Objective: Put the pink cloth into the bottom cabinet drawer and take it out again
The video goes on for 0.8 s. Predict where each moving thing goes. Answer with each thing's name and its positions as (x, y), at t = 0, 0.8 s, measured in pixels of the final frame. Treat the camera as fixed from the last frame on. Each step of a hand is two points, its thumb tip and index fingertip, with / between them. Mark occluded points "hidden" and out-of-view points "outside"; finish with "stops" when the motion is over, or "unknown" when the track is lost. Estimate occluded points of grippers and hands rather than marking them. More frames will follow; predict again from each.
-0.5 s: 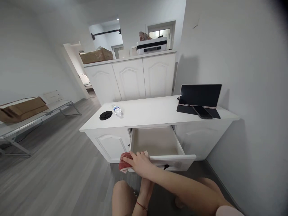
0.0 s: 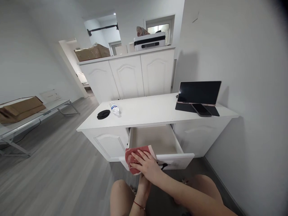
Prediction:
pink patterned cloth: (138, 158) (179, 149)
white drawer with black handle: (158, 160) (154, 150)
left hand: (147, 158)/(148, 155) (152, 154)/(148, 157)
right hand: (135, 168)/(131, 164) (178, 156)/(170, 152)

